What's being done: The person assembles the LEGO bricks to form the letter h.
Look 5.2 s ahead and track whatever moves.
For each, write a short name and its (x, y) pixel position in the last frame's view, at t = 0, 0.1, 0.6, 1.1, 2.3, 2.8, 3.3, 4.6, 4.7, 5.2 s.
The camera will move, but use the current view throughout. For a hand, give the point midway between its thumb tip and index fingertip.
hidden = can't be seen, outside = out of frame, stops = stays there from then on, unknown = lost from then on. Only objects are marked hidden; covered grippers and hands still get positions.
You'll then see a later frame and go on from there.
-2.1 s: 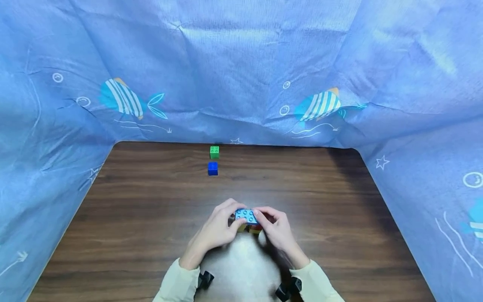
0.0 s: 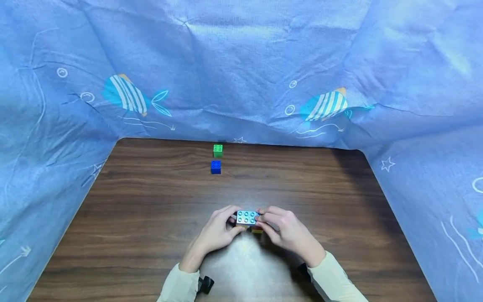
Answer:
light blue, red and yellow LEGO assembly: (248, 221) (249, 222) (249, 223) (249, 222) (259, 213) (259, 212) (260, 212) (264, 213) stops
dark blue square LEGO brick: (216, 167) (216, 167) (216, 167) (216, 167) (216, 167) (216, 169) (232, 166) (256, 202) stops
left hand: (247, 222) (247, 223) (246, 224) (246, 224) (212, 164) (217, 168) (233, 167) (258, 205) stops
right hand: (258, 226) (258, 226) (258, 226) (256, 224) (265, 217) stops

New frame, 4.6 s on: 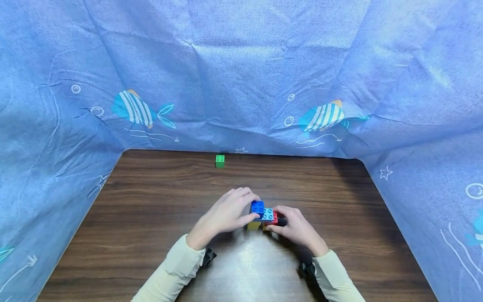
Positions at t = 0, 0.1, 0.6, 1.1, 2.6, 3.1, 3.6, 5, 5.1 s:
green square LEGO brick: (220, 160) (220, 160) (220, 160) (220, 160) (220, 160) (220, 161) (229, 152) (262, 203) (261, 203)
left hand: (260, 212) (260, 212) (260, 212) (259, 214) (222, 157) (222, 161) (231, 152) (263, 206) (263, 207)

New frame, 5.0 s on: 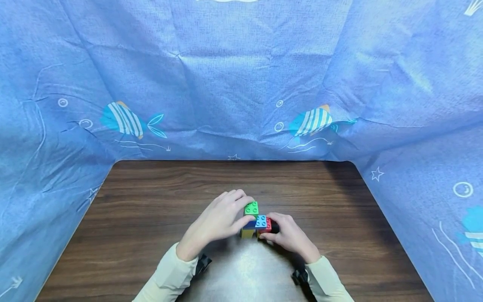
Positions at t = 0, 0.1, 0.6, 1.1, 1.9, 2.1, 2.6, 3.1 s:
light blue, red and yellow LEGO assembly: (259, 227) (259, 227) (259, 227) (258, 228) (257, 228) (257, 229) (243, 219) (241, 229)
dark blue square LEGO brick: (250, 226) (250, 226) (250, 226) (250, 226) (249, 225) (249, 227) (237, 200) (233, 210)
green square LEGO brick: (251, 210) (251, 210) (251, 211) (251, 210) (251, 210) (251, 211) (238, 183) (235, 194)
left hand: (254, 212) (254, 214) (254, 214) (254, 215) (246, 225) (246, 226) (233, 212) (231, 222)
right hand: (261, 231) (260, 231) (260, 231) (260, 232) (260, 232) (259, 231) (255, 222) (251, 229)

